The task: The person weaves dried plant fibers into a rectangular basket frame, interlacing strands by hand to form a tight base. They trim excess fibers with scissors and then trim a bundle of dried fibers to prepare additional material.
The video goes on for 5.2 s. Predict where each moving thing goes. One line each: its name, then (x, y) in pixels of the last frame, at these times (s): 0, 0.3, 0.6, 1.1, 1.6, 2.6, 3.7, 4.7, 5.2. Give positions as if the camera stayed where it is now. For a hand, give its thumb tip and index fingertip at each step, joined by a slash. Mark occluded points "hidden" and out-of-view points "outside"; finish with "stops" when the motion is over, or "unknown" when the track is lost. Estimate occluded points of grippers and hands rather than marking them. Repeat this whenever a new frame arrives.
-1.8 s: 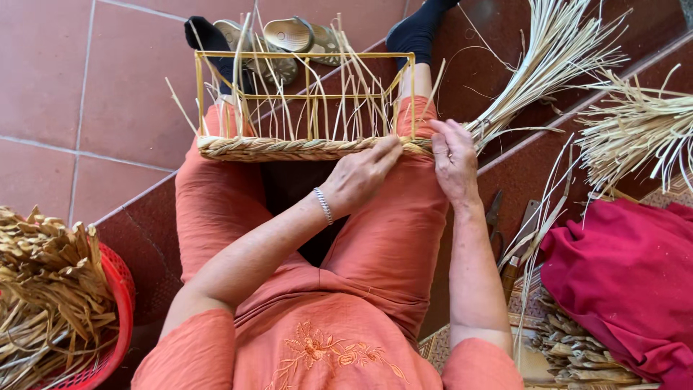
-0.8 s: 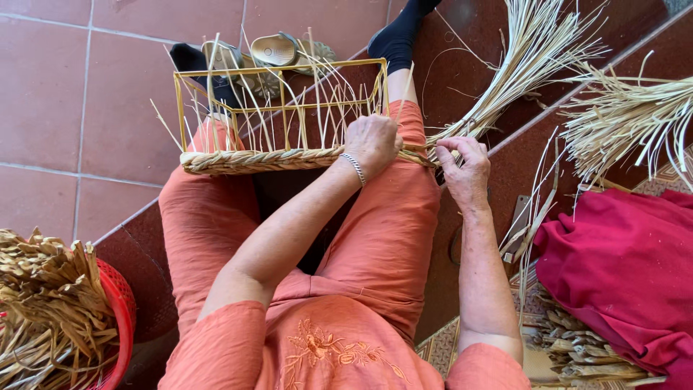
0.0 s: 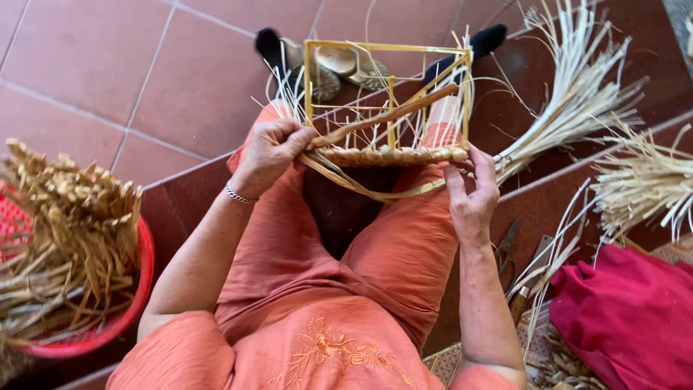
rectangular wire basket frame with woven base: (387, 113) (370, 130) (351, 111) (319, 123) (323, 117) (341, 114) stops
left hand: (312, 130)/(314, 142) (293, 148)/(281, 140) (286, 147)/(293, 138) (290, 180)/(289, 157) (288, 163)/(286, 155) (279, 141)/(273, 125) (306, 161)/(306, 149) (304, 151)/(305, 145) (307, 146)/(309, 145)
right hand: (448, 166)/(465, 144) (433, 176)/(451, 165) (390, 177)/(402, 173) (307, 180)/(295, 170) (310, 163)/(318, 150) (315, 150)/(315, 142) (309, 157)/(323, 119) (363, 208)/(370, 201) (333, 166)/(330, 154)

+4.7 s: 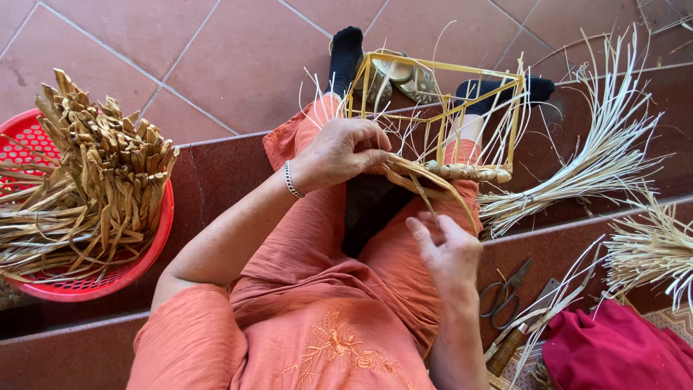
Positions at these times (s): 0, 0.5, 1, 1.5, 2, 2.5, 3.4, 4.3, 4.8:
rectangular wire basket frame with woven base: (431, 126) (430, 127) (423, 129) (416, 115) (399, 122) (379, 128) (423, 127) (427, 125) (430, 124)
dried brown fiber strand: hidden hidden hidden hidden hidden (155, 177) (439, 210) (445, 206) (453, 202)
left hand: (384, 153)/(385, 147) (388, 149)/(389, 148) (388, 145)/(394, 122) (397, 118)/(398, 93) (126, 178)/(122, 179) (164, 185)/(152, 181) (375, 161)/(371, 152) (385, 149)/(386, 100) (386, 153)/(407, 125)
right hand: (422, 219)/(426, 213) (411, 174)/(416, 163) (402, 190)/(413, 177) (380, 160)/(384, 148) (383, 163)/(384, 147) (355, 179)/(370, 159) (407, 171)/(412, 168) (387, 186)/(408, 182) (426, 187)/(428, 177)

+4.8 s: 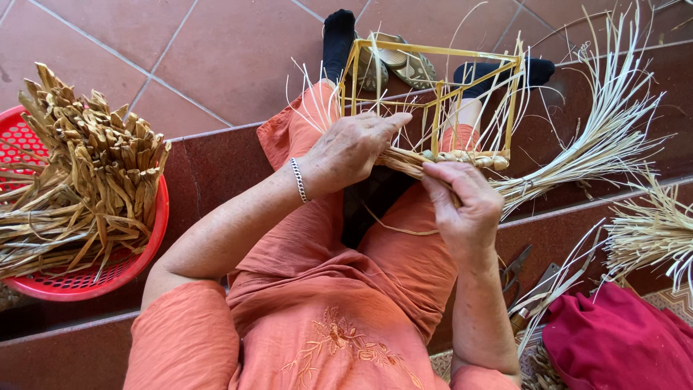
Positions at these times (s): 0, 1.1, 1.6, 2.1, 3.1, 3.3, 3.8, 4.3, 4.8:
rectangular wire basket frame with woven base: (428, 113) (432, 110) (434, 109) (432, 108) (435, 113) (429, 109) (441, 110) (430, 108) (403, 104)
left hand: (383, 143)/(404, 113) (387, 152)/(396, 136) (387, 138)/(388, 121) (407, 160)/(401, 145) (406, 131)/(398, 131) (403, 129)/(403, 123) (416, 124)/(447, 101) (417, 124)/(439, 74) (190, 103)/(186, 92)
right hand: (425, 178)/(427, 167) (397, 174)/(397, 171) (413, 150)/(417, 145) (413, 148)/(416, 139) (437, 163)/(442, 171) (460, 169)/(470, 162) (466, 160)/(481, 142) (461, 145)/(468, 141) (443, 155)/(445, 153)

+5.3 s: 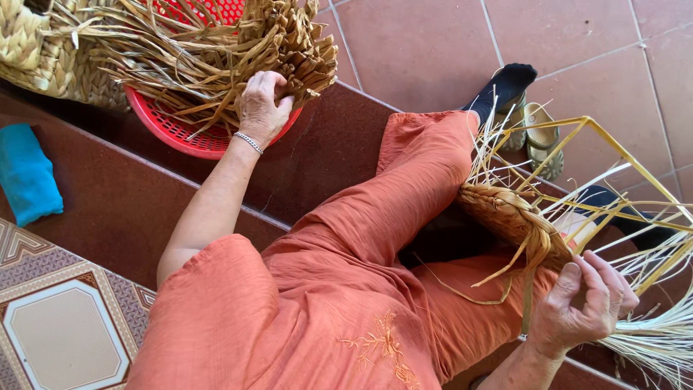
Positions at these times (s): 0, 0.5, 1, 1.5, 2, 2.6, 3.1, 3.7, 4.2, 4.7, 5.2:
rectangular wire basket frame with woven base: (563, 208) (569, 218) (633, 261) (623, 261) (637, 266) (615, 256) (622, 260) (615, 259) (626, 266) (627, 261) (610, 256)
dried brown fiber strand: hidden (247, 109) (402, 214) outside (640, 372) (628, 382) (631, 385) (623, 383) outside (691, 389) hidden
left hand: (288, 96)/(281, 85) (310, 92)/(310, 85) (515, 299)/(537, 292) (549, 254)/(560, 246) (536, 265)/(544, 266) (545, 248)/(570, 231) (554, 257)/(558, 254) (537, 255)/(564, 267) (541, 294)/(551, 270) (554, 274)/(572, 273) (561, 257)/(557, 247)
right hand: (573, 272)/(571, 261) (577, 276)/(577, 271) (489, 286)/(506, 272) (587, 301)/(595, 294) (551, 260)/(563, 271) (553, 246)/(571, 234) (593, 275)/(604, 273) (520, 289)/(533, 285) (592, 285)/(600, 278) (574, 272)/(582, 270) (562, 295)/(562, 294)

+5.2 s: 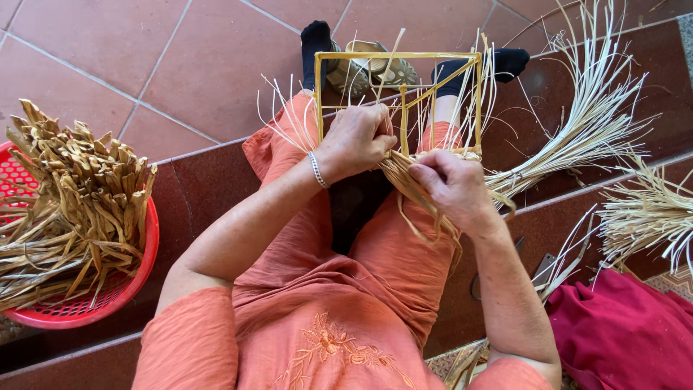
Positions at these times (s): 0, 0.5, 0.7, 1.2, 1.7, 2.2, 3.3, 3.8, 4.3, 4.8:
left hand: (393, 140)/(385, 136) (392, 143)/(386, 128) (391, 143)/(385, 128) (393, 136)/(386, 92) (412, 174)/(409, 154) (401, 131)/(390, 116) (390, 168)/(395, 140) (384, 172)/(402, 149) (327, 146)/(323, 141) (313, 139)/(315, 145)
right hand: (412, 168)/(417, 167) (406, 192)/(429, 180) (413, 195)/(423, 191) (457, 156)/(454, 146) (460, 150)/(457, 143) (417, 126)/(410, 116) (430, 145)/(432, 137) (444, 171)/(454, 154) (566, 175)/(551, 165) (486, 184)/(476, 185)

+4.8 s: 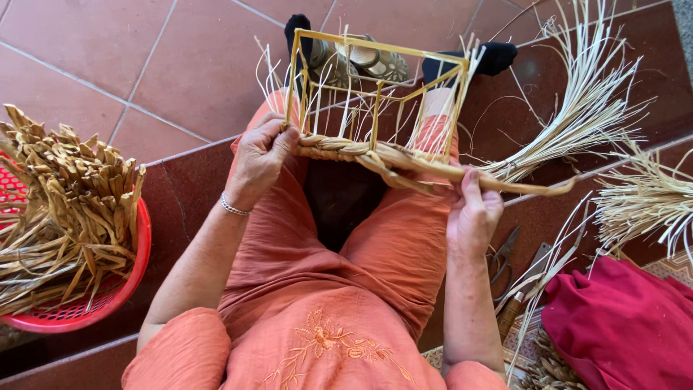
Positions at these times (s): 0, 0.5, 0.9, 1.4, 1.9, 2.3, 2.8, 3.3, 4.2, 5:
rectangular wire basket frame with woven base: (375, 113) (372, 135) (368, 137) stops
left hand: (295, 132)/(298, 138) (302, 149)/(302, 126) (367, 179)/(378, 173) (397, 185)/(380, 174) (384, 174)/(385, 170) (363, 177)/(391, 170) (380, 204)/(394, 166) (373, 183)/(398, 151) (376, 167)/(371, 164) (392, 177)/(390, 174)
right hand: (473, 171)/(463, 173) (432, 218)/(435, 220) (366, 220)/(391, 208) (348, 228)/(365, 210) (403, 221)/(410, 208) (424, 196)/(433, 191) (409, 167)/(429, 166) (434, 174)/(436, 182) (390, 202)/(403, 209) (409, 233)/(419, 223)

